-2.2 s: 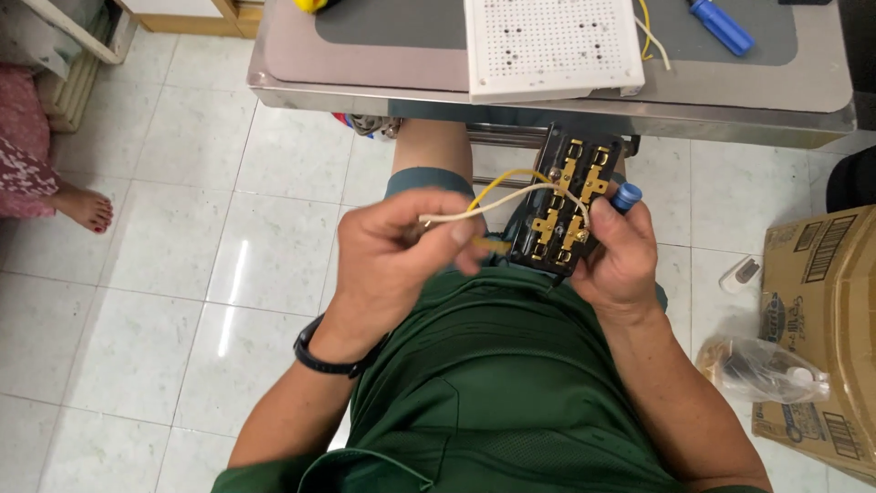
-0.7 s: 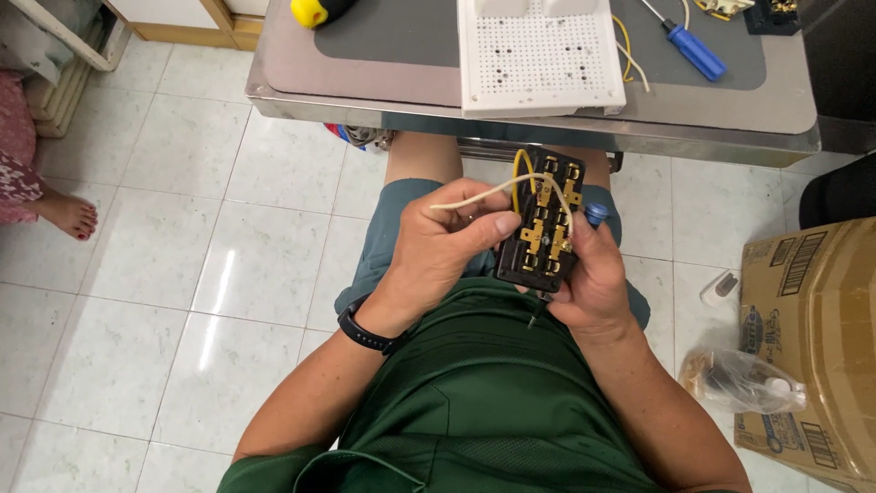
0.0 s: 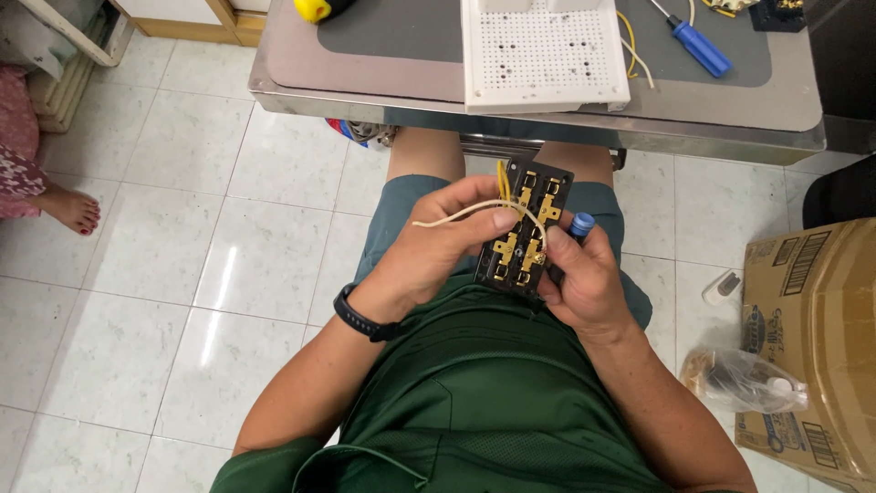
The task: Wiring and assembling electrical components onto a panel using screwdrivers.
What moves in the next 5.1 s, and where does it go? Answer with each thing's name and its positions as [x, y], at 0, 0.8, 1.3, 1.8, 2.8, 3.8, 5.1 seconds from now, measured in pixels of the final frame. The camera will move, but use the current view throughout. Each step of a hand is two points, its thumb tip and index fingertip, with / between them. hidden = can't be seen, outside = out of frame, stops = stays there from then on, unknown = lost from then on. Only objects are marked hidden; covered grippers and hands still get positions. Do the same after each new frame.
black socket base with brass contacts and wires: [524, 229] [565, 243] [519, 230] [526, 212] [555, 214] [549, 221] [526, 197]
black precision screwdriver with blue cap: [571, 241] [614, 241] [585, 243] [593, 242] [628, 267] [620, 261] [562, 245]
left hand: [522, 216]/[526, 188] [470, 214]/[481, 203] [450, 238]/[433, 177] [530, 266]/[536, 258] [589, 308]/[589, 295] [553, 272]/[537, 170] [521, 248]/[514, 183]
right hand: [552, 230]/[533, 220] [597, 235]/[573, 213] [543, 232]/[535, 237] [560, 219]/[539, 215] [596, 242]/[569, 225] [570, 235]/[555, 249] [516, 238]/[508, 208]

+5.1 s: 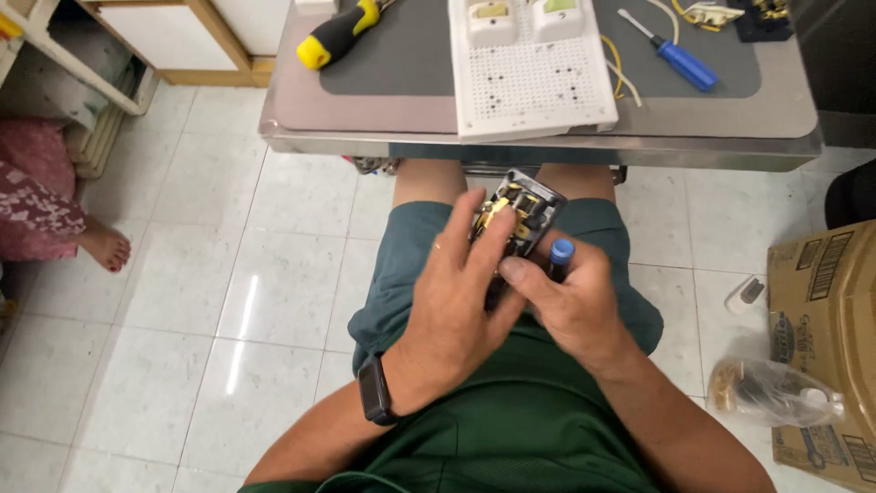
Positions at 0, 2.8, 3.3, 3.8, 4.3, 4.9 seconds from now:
black socket base with brass contacts and wires: [517, 222] hidden hidden [465, 21] [471, 10] outside
black precision screwdriver with blue cap: [557, 266] hidden [533, 35] [510, 45] [510, 68] [606, 163]
right hand: [511, 261]/[503, 232] [530, 75]/[519, 80] [506, 51]/[523, 57] [488, 64]/[509, 54] [495, 84]/[511, 78] [569, 138]/[565, 132]

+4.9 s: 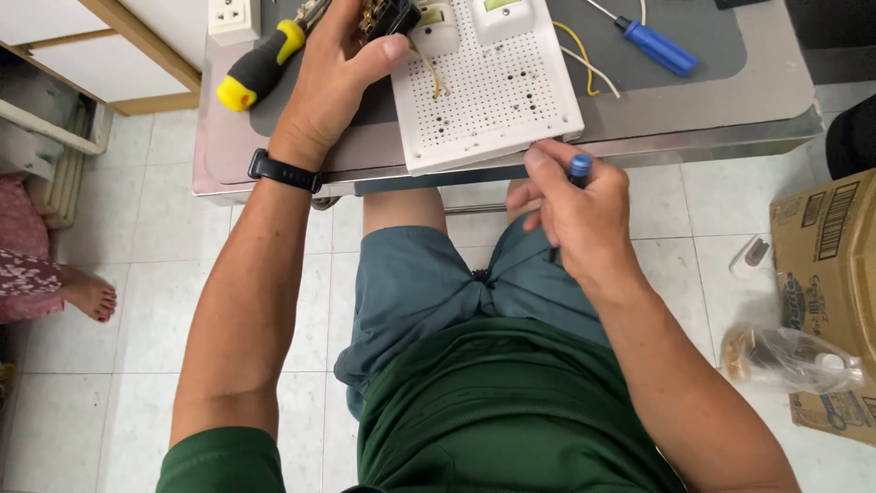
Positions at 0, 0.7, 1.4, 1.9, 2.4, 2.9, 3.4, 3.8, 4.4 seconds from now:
black socket base with brass contacts and wires: [387, 16] [404, 50] [411, 63] [414, 80] [393, 59] [414, 88] [412, 37] [435, 29] [473, 16]
black precision screwdriver with blue cap: [576, 178] [572, 197] [560, 212] [566, 207] [573, 204] [563, 160] [557, 118] [465, 100] [516, 139]
white perforated panel with switches: [482, 66] [498, 60] [490, 76] [494, 82] [503, 78] [516, 83] [466, 57] [487, 49] [520, 37]
left hand: [399, 42]/outside [419, 104]/outside [444, 132]/[414, 9] [436, 143]/[408, 14] [408, 102]/[389, 5] [414, 158]/[413, 33] [420, 109]/[425, 12] unknown
right hand: [530, 158]/[527, 145] [563, 125]/[552, 125] [532, 152]/[528, 141] [531, 150]/[525, 143] [536, 142]/[538, 174] [497, 143]/[492, 136] [494, 78]/[487, 88] [433, 95]/[426, 102] [459, 117]/[485, 156]

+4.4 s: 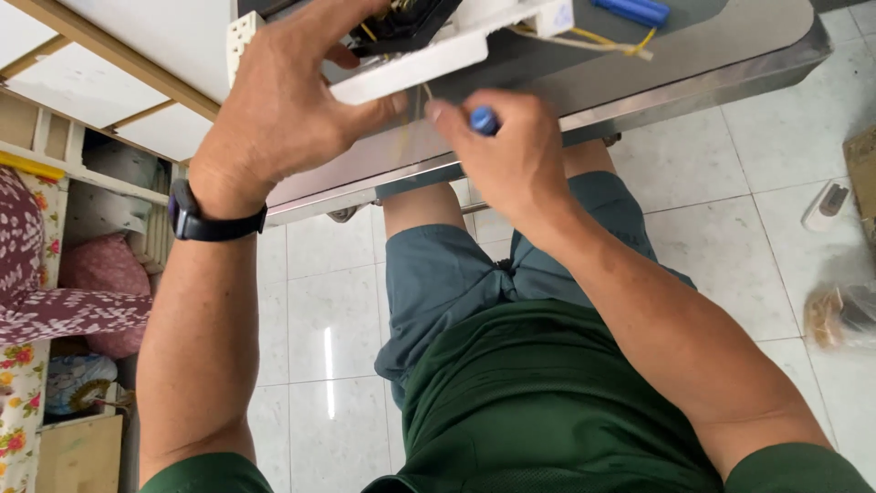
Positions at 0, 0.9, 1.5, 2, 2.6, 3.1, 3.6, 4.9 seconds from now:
black socket base with brass contacts and wires: [404, 22] [404, 124] [422, 131] [416, 144] [422, 140] [422, 141] [428, 143] [411, 104]
black precision screwdriver with blue cap: [483, 122] [538, 211] [532, 228] [535, 224] [542, 221] [543, 219] [542, 217] [562, 106]
white perforated panel with switches: [445, 30] [459, 101] [468, 103] [468, 104] [472, 101] [473, 105] [474, 107] [463, 74]
left hand: [402, 99]/outside [436, 212]/[396, 105] [441, 195]/[391, 80] [434, 202]/[409, 83] [429, 195]/[408, 105] [426, 198]/[407, 105] [439, 205]/[413, 116] [417, 159]/[399, 94]
right hand: [427, 112]/[458, 144] [505, 180]/[504, 233] [512, 171]/[492, 159] [514, 169]/[492, 160] [519, 162]/[492, 158] [520, 162]/[498, 175] [521, 162]/[496, 154] [578, 53]/[540, 100]

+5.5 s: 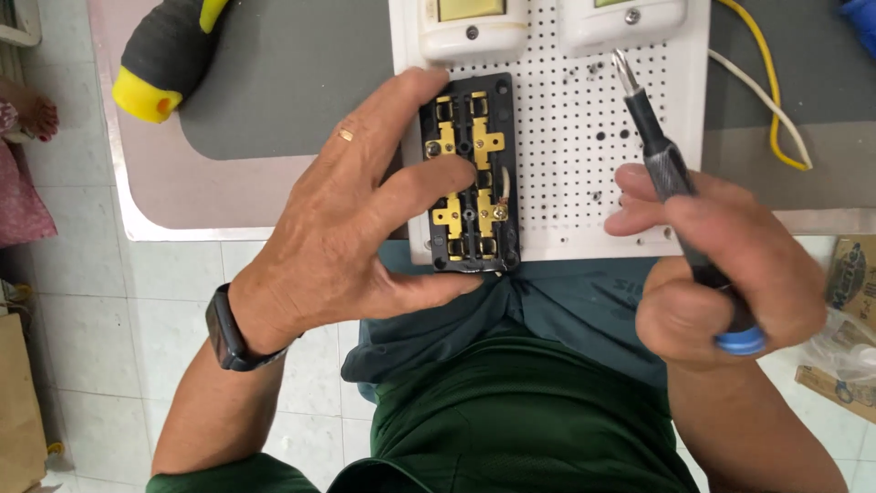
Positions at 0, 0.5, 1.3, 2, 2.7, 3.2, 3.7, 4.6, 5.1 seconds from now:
black socket base with brass contacts and wires: [471, 174] [468, 169] [468, 161] [482, 159] [475, 161] [464, 166] [479, 158] stops
black precision screwdriver with blue cap: [680, 199] [669, 235] [659, 231] [650, 240] [654, 259] [686, 243] [707, 246] [688, 257] [681, 265]
left hand: [482, 280]/[463, 169] [479, 263]/[462, 168] [482, 258]/[458, 155] [494, 255]/[479, 166] [475, 262]/[471, 161] [461, 266]/[463, 163] [486, 261]/[474, 158] stops
right hand: [703, 247]/[684, 204] [665, 268]/[633, 218] [645, 294]/[647, 243] [669, 302]/[655, 252] [642, 275]/[676, 251] [665, 261]/[701, 236] [709, 266]/[712, 231] [705, 274]/[623, 257] [696, 293]/[650, 240]

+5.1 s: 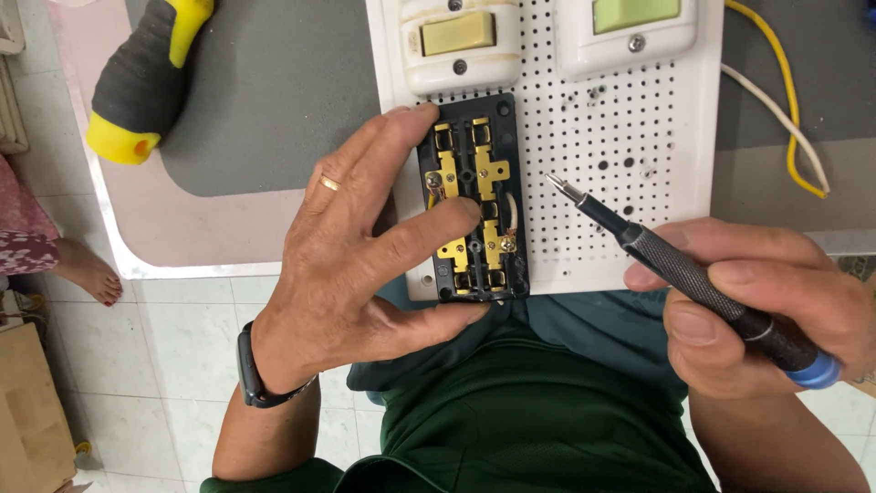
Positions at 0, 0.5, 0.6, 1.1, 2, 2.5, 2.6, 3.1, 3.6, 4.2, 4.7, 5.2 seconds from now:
black socket base with brass contacts and wires: [472, 199] [469, 212] [458, 213] [432, 228] [437, 235] [438, 234] [437, 235] [441, 231] [441, 232] [438, 234] [439, 202] [450, 211]
black precision screwdriver with blue cap: [693, 278] [718, 273] [724, 265] [557, 127] outside outside outside outside outside outside [388, 50] [713, 335]
small metal screw: outside outside outside outside outside outside outside outside outside outside [360, 115] [534, 287]
left hand: [488, 308]/[471, 210] [481, 321]/[467, 217] [465, 321]/[456, 216] [435, 340]/[442, 231] [451, 335]/[441, 237] [452, 334]/[445, 234] [452, 336]/[442, 235] [454, 330]/[445, 229] [449, 334]/[449, 229] [449, 334]/[447, 231] [450, 311]/[445, 201] [465, 322]/[451, 217]
right hand: [709, 307]/[660, 251] [716, 292]/[751, 256] [721, 283]/[753, 243] unknown

